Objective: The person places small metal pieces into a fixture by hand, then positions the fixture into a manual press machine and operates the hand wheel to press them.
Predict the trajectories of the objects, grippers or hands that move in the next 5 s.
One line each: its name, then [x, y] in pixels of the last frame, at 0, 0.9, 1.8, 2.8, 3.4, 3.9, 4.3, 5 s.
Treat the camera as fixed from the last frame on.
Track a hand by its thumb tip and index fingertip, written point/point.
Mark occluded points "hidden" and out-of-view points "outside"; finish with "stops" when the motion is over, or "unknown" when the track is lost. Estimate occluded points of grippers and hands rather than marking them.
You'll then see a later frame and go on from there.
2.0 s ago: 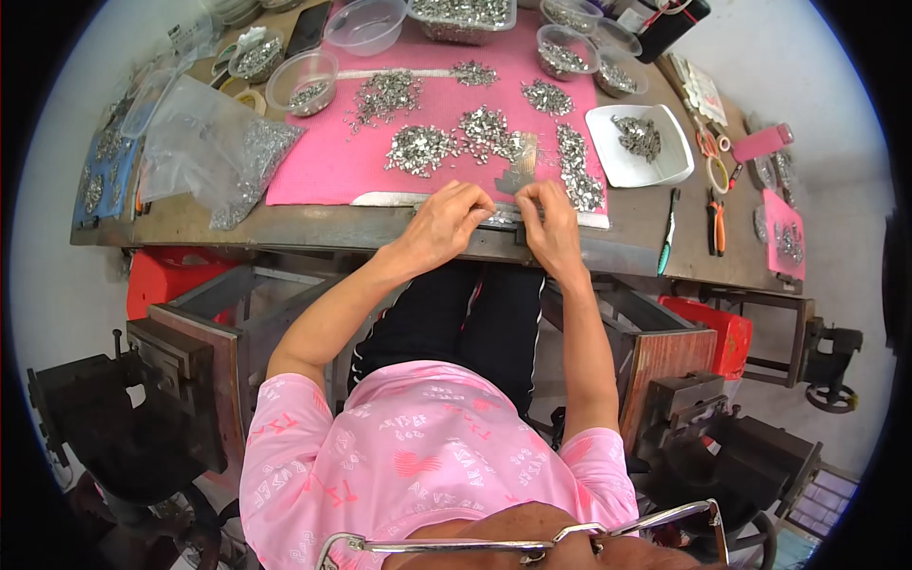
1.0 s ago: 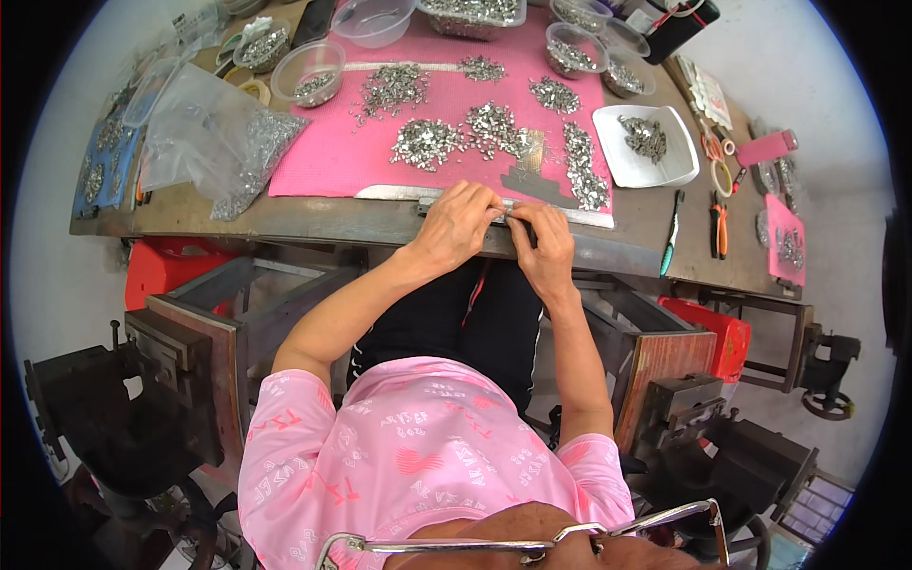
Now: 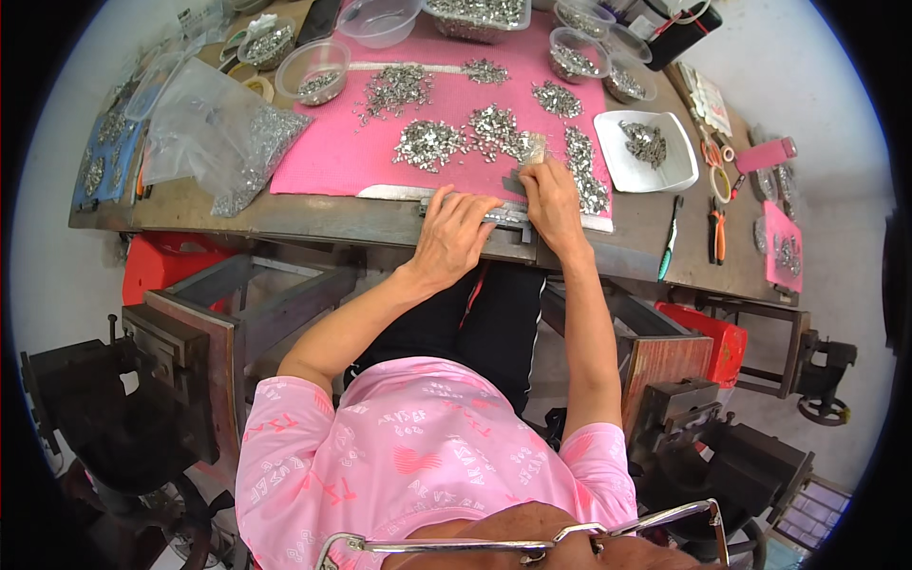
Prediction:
dark metal slotted fixture: [496, 219] [492, 218] [633, 323] [676, 420] [680, 420] [683, 420] [686, 417] [669, 402]
long metal fixture cover bar: [486, 215] [488, 214] [650, 329] [688, 428] [695, 425] [701, 424] hidden hidden
large black press hand wheel: hidden hidden [707, 559] outside [690, 564] stops
left hand: [489, 226]/[499, 202] [488, 227]/[495, 200] [612, 290]/[629, 275] [642, 440]/[685, 406] unknown
right hand: [522, 179]/[527, 176] [505, 222]/[508, 212] [628, 371]/[659, 363] outside outside outside outside outside

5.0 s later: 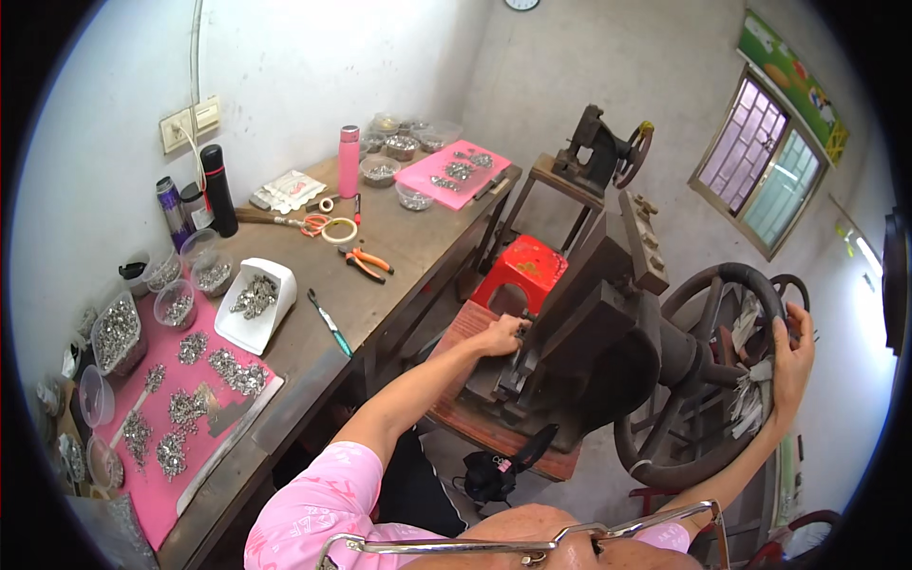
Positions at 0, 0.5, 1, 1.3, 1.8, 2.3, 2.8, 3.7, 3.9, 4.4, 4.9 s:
dark metal slotted fixture: [516, 363] [507, 351] [361, 405] [264, 455] [243, 446] [244, 446] [238, 453] stops
long metal fixture cover bar: hidden hidden [345, 412] [249, 459] [223, 482] [201, 501] [182, 517] stops
large black press hand wheel: [704, 375] [700, 366] [698, 352] [698, 352] [698, 352] [698, 352] hidden hidden hidden hidden hidden
left hand: [514, 346]/[532, 319] [508, 374]/[508, 358] [345, 422]/[332, 408] [259, 474]/[241, 464] [228, 457]/[220, 446] [236, 458]/[222, 447] [217, 506]/[227, 501] [237, 474]/[209, 460] [233, 475]/[207, 460] [191, 449]/[188, 446] [194, 448]/[192, 446]
right hand: [782, 320]/[789, 304] [771, 342]/[783, 326] [390, 414]/[390, 378] [286, 436]/[271, 422] [264, 442]/[245, 418] [257, 444]/[243, 413] [255, 445]/[245, 418] [241, 324]/[239, 319] [266, 375]/[264, 371] [264, 388]/[263, 386] [262, 399]/[258, 396]

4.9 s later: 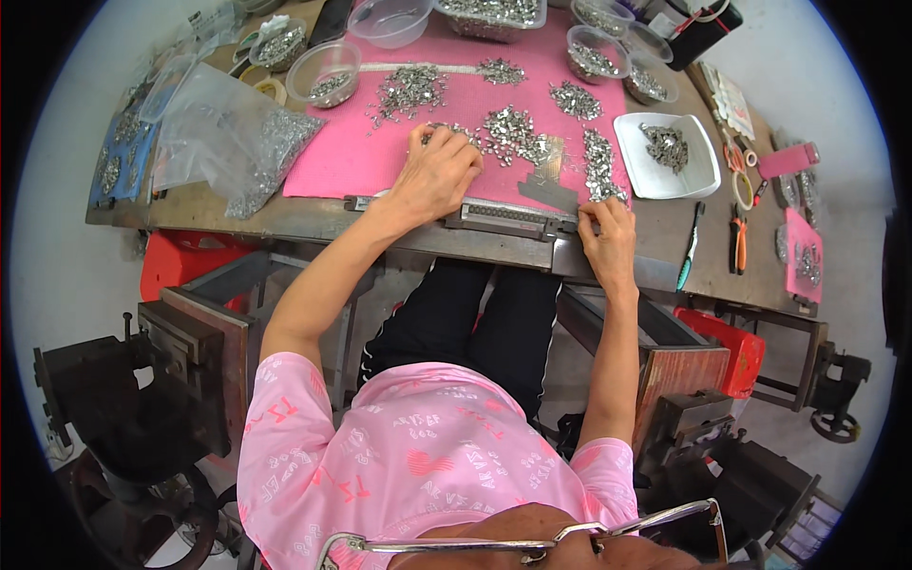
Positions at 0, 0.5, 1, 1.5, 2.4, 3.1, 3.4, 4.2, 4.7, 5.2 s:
dark metal slotted fixture: [504, 219] [504, 220] [500, 219] [509, 223] [486, 219] stops
left hand: [472, 169]/[471, 165] [467, 214]/[466, 207] [466, 212]/[467, 204] [492, 214]/[467, 164] [465, 169]/[464, 163] [464, 172]/[462, 165] [464, 173]/[463, 167] [482, 214]/[481, 207] [428, 178]/[426, 172] [440, 174]/[436, 168]
right hand: [583, 215]/[585, 211] [564, 220]/[568, 217] [549, 224]/[550, 218] [547, 221]/[550, 212] [501, 175]/[500, 171] [491, 213]/[492, 207] [490, 212]/[492, 208] [502, 182]/[506, 181] [485, 177]/[488, 172] [503, 215]/[503, 208]

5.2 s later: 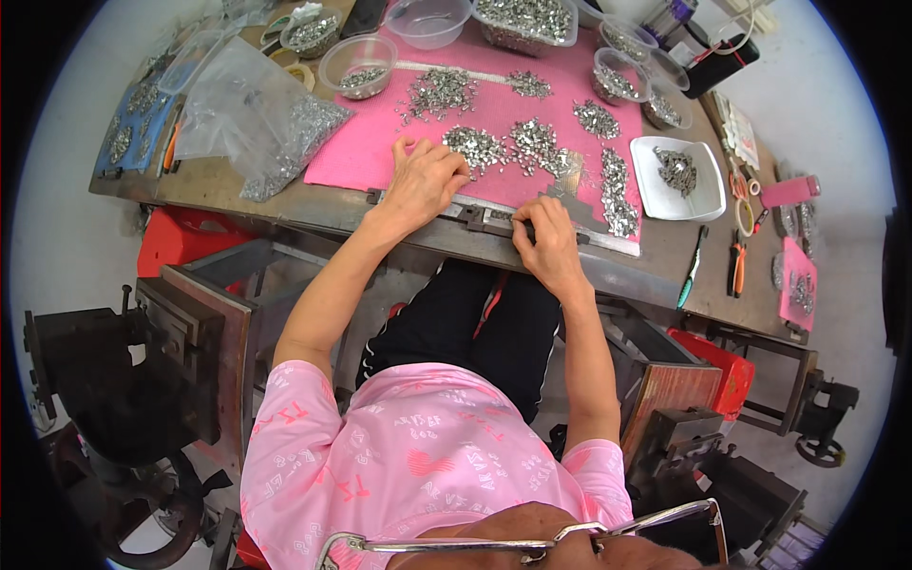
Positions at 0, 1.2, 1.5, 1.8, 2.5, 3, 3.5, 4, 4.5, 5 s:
left hand: [463, 177]/[460, 172] [464, 181]/[461, 177] [463, 185]/[463, 182] [461, 183]/[461, 179] [456, 179]/[453, 175] [458, 183]/[455, 180] [453, 178]/[451, 174] [456, 182]/[452, 178] [510, 219]/[510, 213] [493, 210]/[493, 202]
right hand: [520, 223]/[522, 217] [519, 178]/[521, 176] [520, 180]/[520, 176] [517, 178]/[521, 176] [525, 228]/[526, 220] [502, 188]/[487, 177] [506, 182]/[498, 175] [485, 177]/[485, 173] [537, 227]/[543, 221] [535, 231]/[535, 223]

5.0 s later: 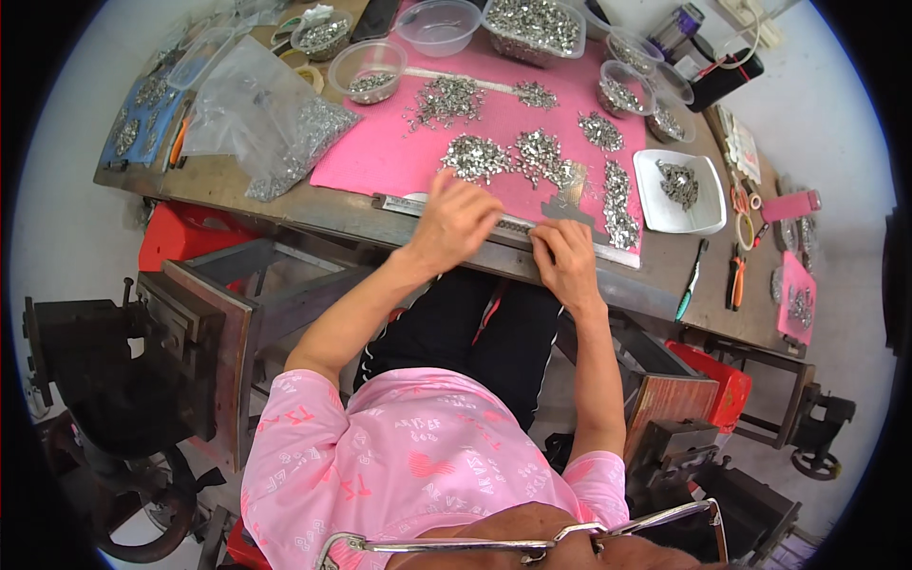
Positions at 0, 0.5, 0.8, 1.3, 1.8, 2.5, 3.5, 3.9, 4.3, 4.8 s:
dark metal slotted fixture: [516, 232] [516, 232] [516, 232] [516, 232] [516, 232] [516, 232] [557, 241] stops
left hand: [496, 217]/[495, 210] [460, 182]/[464, 176] [457, 185]/[458, 178] [460, 183]/[461, 177] [456, 188]/[455, 182] [523, 232]/[522, 225] [541, 232]/[539, 211] [541, 199]/[552, 180] [594, 155]/[602, 149] [595, 154]/[593, 150]
right hand: [536, 239]/[537, 232] [488, 184]/[489, 180] [495, 184]/[498, 181] [504, 186]/[504, 182] [497, 184]/[502, 182] [546, 240]/[552, 233] [584, 240]/[586, 234] [618, 215]/[618, 207] [606, 174]/[611, 160] [621, 175]/[619, 169]

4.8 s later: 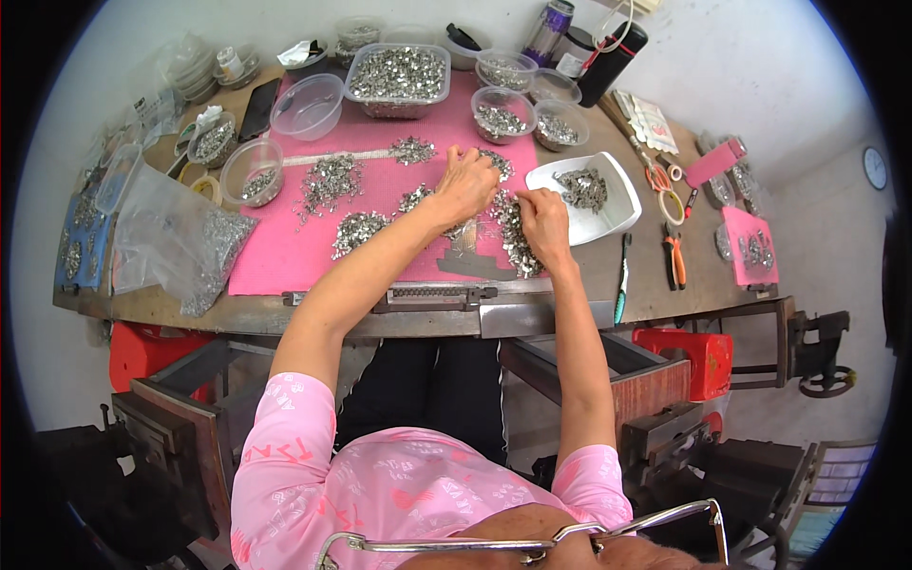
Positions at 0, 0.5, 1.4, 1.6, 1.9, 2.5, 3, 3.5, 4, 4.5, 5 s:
dark metal slotted fixture: [430, 298] [430, 298] [430, 298] [430, 298] [430, 298] [430, 298] [430, 298] [430, 298] [430, 298] [410, 307] [405, 316]
long metal fixture cover bar: [298, 298] [298, 298] [298, 298] [298, 298] [298, 298] [298, 298] [298, 298] [298, 298] [298, 298] [296, 313] [298, 318]
left hand: [492, 189]/[490, 185] [482, 195]/[480, 194] [441, 297]/[440, 288] [446, 294]/[443, 284] [456, 292]/[450, 275] [434, 286]/[437, 280] [433, 285]/[438, 279] [434, 286]/[438, 278] [433, 284]/[438, 277] [386, 310]/[371, 287] [388, 321]/[372, 308]
right hand: [522, 202]/[519, 196] [510, 192]/[514, 190] [464, 298]/[461, 290] [464, 299]/[462, 290] [508, 226]/[508, 220] [490, 209]/[494, 207] [499, 220]/[501, 218] [492, 211]/[493, 207] [467, 293]/[469, 290] [475, 304]/[480, 287] [472, 314]/[480, 302]

